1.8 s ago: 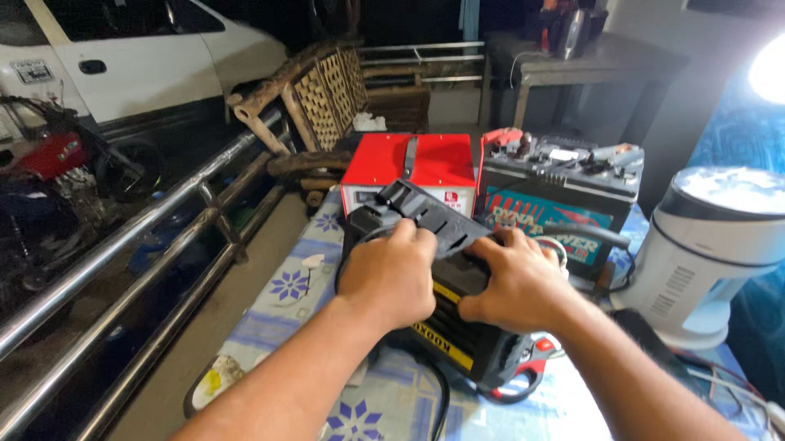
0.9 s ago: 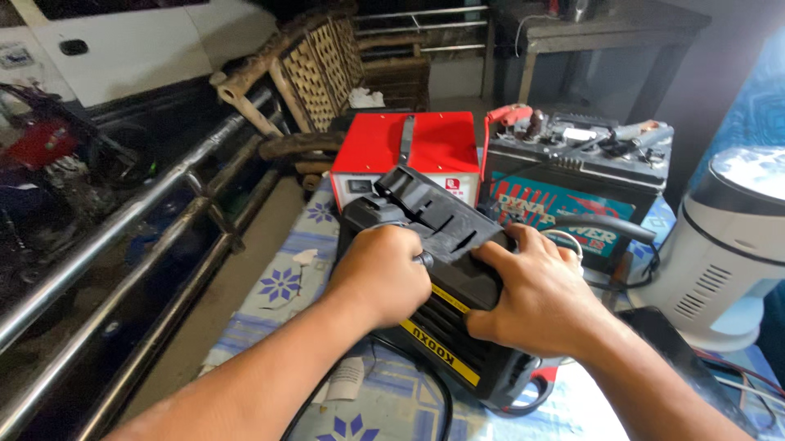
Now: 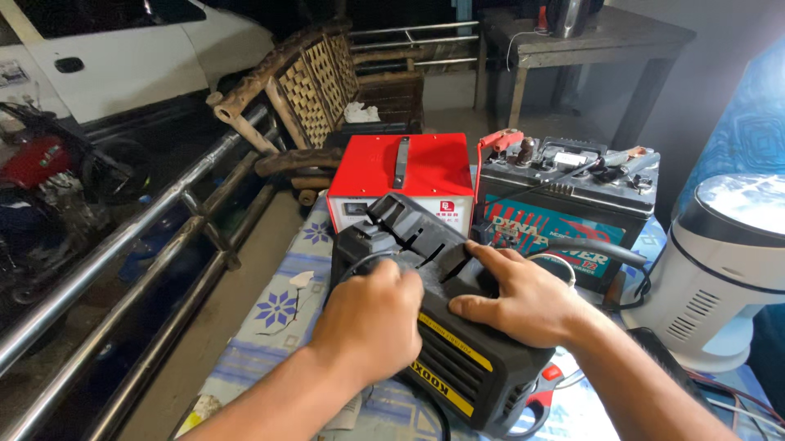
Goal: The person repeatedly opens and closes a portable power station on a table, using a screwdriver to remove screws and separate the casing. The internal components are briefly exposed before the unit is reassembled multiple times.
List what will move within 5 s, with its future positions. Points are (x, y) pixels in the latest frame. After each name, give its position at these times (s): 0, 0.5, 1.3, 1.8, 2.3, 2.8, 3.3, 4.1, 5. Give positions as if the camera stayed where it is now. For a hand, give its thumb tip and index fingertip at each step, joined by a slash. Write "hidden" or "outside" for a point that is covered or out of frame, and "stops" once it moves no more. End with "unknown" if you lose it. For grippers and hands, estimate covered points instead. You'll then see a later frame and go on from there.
black and yellow KOOXU unit casing: (444, 337) (442, 338) (441, 338) (441, 335) (443, 337) (443, 336) (445, 336) (445, 331) (428, 319)
dark-handled screwdriver: hidden hidden (408, 295) (402, 292) (404, 295) (394, 299) (396, 301) (385, 294) (363, 335)
left hand: (409, 307)/(403, 301) (402, 302)/(402, 293) (376, 323)/(403, 293) (411, 308)/(391, 307) (404, 306)/(387, 300) (394, 310)/(392, 286) (404, 316)/(390, 285) (407, 287)/(390, 294) (383, 326)/(370, 318)
right hand: (452, 308)/(475, 240) (455, 307)/(475, 245) (451, 306)/(477, 248) (452, 308)/(477, 246) (457, 309)/(480, 247) (456, 308)/(481, 245) (458, 306)/(483, 249) (458, 302)/(482, 247) (483, 303)/(502, 265)

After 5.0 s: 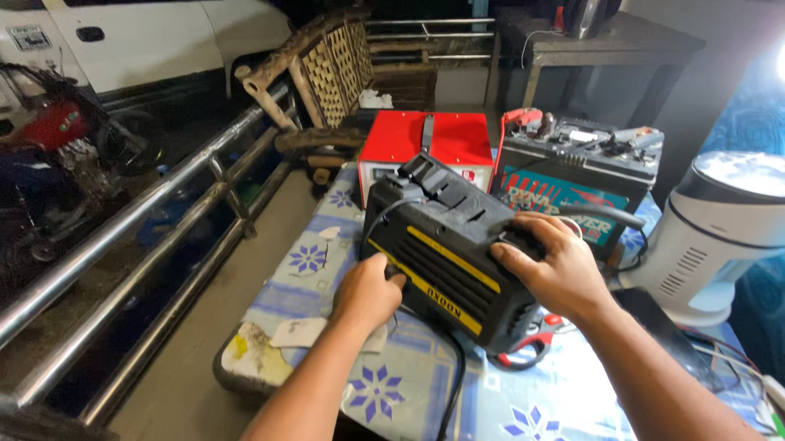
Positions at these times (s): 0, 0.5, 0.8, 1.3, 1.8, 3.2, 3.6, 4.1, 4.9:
black and yellow KOOXU unit casing: (446, 267) (459, 273) (452, 274) (454, 271) (422, 248) (404, 224) (406, 224) (426, 243) (447, 278)
dark-handled screwdriver: (392, 272) (409, 291) (422, 306) (450, 338) (450, 338) (450, 338) (450, 338) (450, 338) hidden
left hand: (402, 277)/(389, 271) (470, 222)/(458, 198) (490, 234)/(475, 222) (535, 285)/(489, 228) (518, 279)/(448, 185) (425, 218)/(435, 145) (421, 216)/(436, 150) (462, 270)/(437, 194) (415, 233)/(371, 233)
right hand: (499, 251)/(515, 221) (497, 268)/(511, 227) (533, 244)/(524, 225) (535, 302)/(530, 221) (499, 247)/(507, 185) (499, 239)/(510, 181) (505, 248)/(514, 189) (499, 264)/(512, 204) (540, 296)/(545, 217)

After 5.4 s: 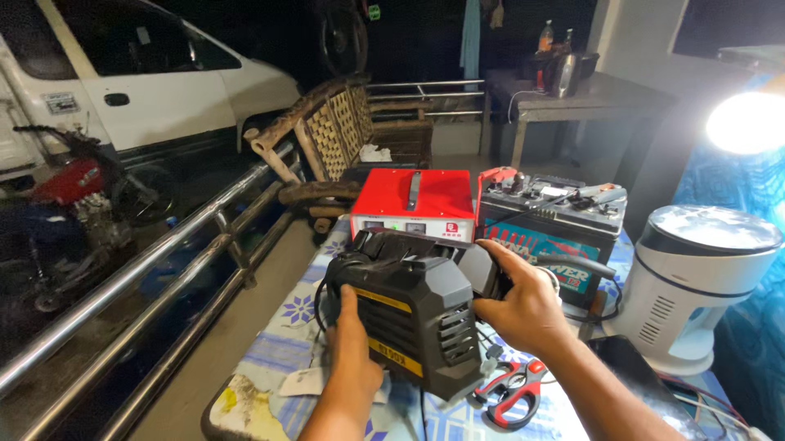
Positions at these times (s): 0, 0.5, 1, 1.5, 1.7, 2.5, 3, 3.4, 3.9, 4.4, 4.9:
black and yellow KOOXU unit casing: (399, 321) (396, 312) (413, 296) (450, 308) (444, 311) (439, 327) (456, 335) (472, 337) (489, 327) (509, 329) (517, 310)
left hand: (339, 286)/(357, 306) (348, 287)/(379, 292) (378, 280)/(353, 299) (447, 312)/(375, 313) (437, 311)/(368, 305) (408, 300)/(357, 295) (375, 236)/(361, 235) (401, 261)/(380, 255) (408, 264)/(382, 278) (403, 298)/(404, 321) (414, 307)/(419, 335)
right hand: (475, 302)/(480, 241) (467, 292)/(479, 234) (500, 280)/(495, 226) (529, 316)/(532, 267) (530, 332)/(526, 278) (482, 295)/(489, 265) (513, 308)/(506, 302) (534, 291)/(517, 288) (537, 254)/(542, 253) (595, 267)/(631, 249) (584, 261)/(637, 256)

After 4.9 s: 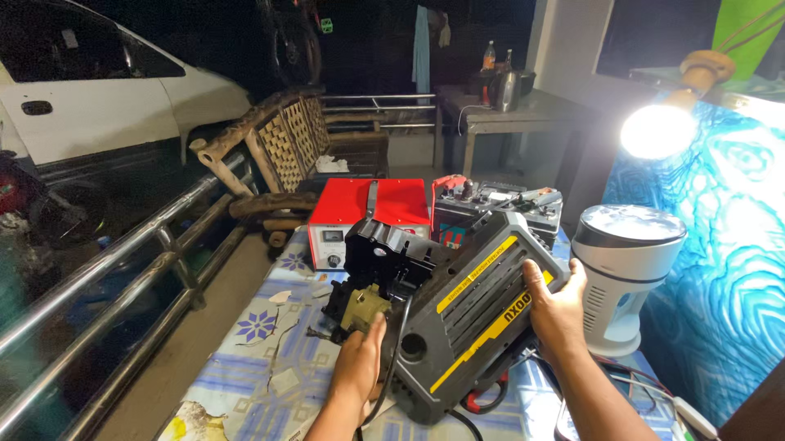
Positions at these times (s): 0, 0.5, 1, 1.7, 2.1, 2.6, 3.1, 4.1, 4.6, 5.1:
black and yellow KOOXU unit casing: (472, 312) (470, 307) (465, 293) (467, 293) (468, 296) (466, 302) (464, 298) (455, 307) (459, 305) (439, 328)
dark-handled screwdriver: hidden hidden hidden hidden hidden hidden hidden (393, 275) (397, 277) (410, 275)
left hand: (376, 316)/(381, 344) (349, 308)/(347, 320) (390, 367)/(393, 362) (373, 386)/(381, 371) (371, 390)/(373, 367) (382, 386)/(378, 373) (359, 389)/(377, 376) (414, 271)/(406, 266) (415, 273)/(406, 266) (427, 273)/(421, 264)
right hand: (528, 264)/(573, 257) (524, 261)/(557, 256) (515, 246)/(553, 234) (522, 249)/(551, 232) (529, 260)/(550, 245) (528, 261)/(545, 245) (526, 258)/(548, 240) (536, 302)/(542, 300) (471, 243)/(493, 204) (493, 273)/(491, 269)

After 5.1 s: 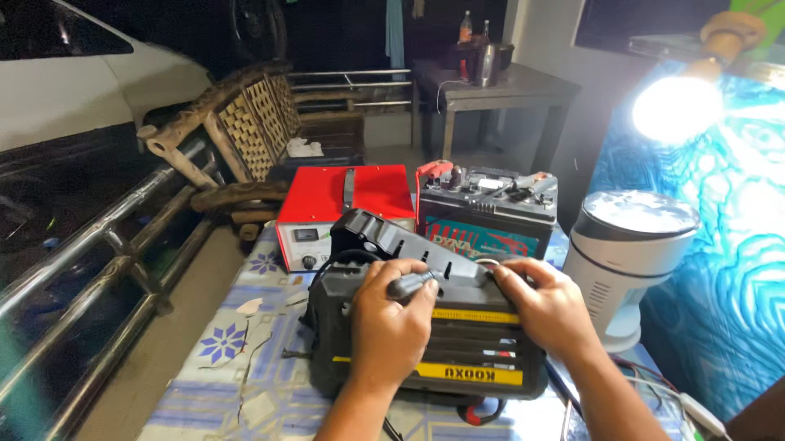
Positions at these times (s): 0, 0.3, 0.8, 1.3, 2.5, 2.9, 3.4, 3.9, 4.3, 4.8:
black and yellow KOOXU unit casing: (442, 337) (456, 333) (435, 351) (406, 348) (405, 355) (405, 357) (414, 351) stops
dark-handled screwdriver: (410, 284) (424, 283) (420, 336) (387, 359) (354, 375) (352, 368) (378, 343) (384, 339) (389, 337) hidden
left hand: (430, 282)/(422, 271) (443, 284)/(434, 274) (432, 327)/(422, 320) (397, 350)/(387, 353) (359, 377)/(359, 379) (354, 373)/(350, 388) (373, 347)/(375, 366) (392, 357)/(388, 346) (395, 333)/(384, 350) (390, 365)/(388, 359)
right hand: (501, 275)/(499, 269) (523, 270)/(515, 273) (497, 305)/(501, 299) (478, 305)/(484, 298) (429, 304)/(442, 284) (432, 317)/(425, 265) (455, 309)/(435, 264) (461, 316)/(439, 270) stops

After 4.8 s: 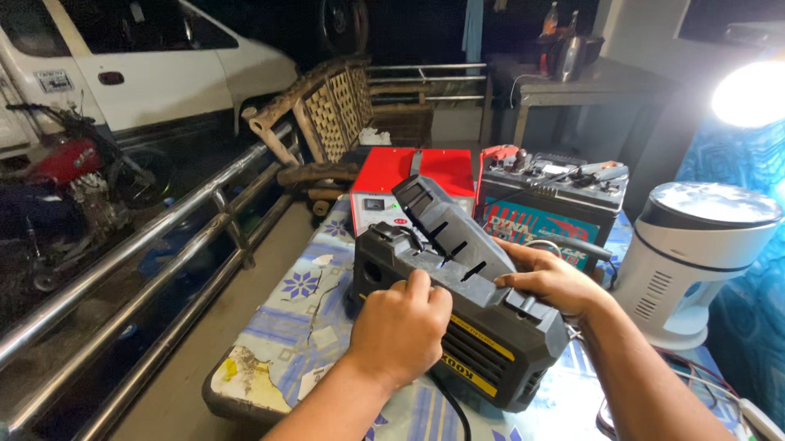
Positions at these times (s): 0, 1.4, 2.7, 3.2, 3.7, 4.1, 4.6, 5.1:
left hand: (432, 316)/(430, 310) (438, 285)/(427, 287) (435, 272)/(417, 275) (429, 271)/(415, 274) (419, 302)/(422, 291) (417, 314)/(418, 304) (435, 299)/(430, 289) (442, 291)/(429, 277)

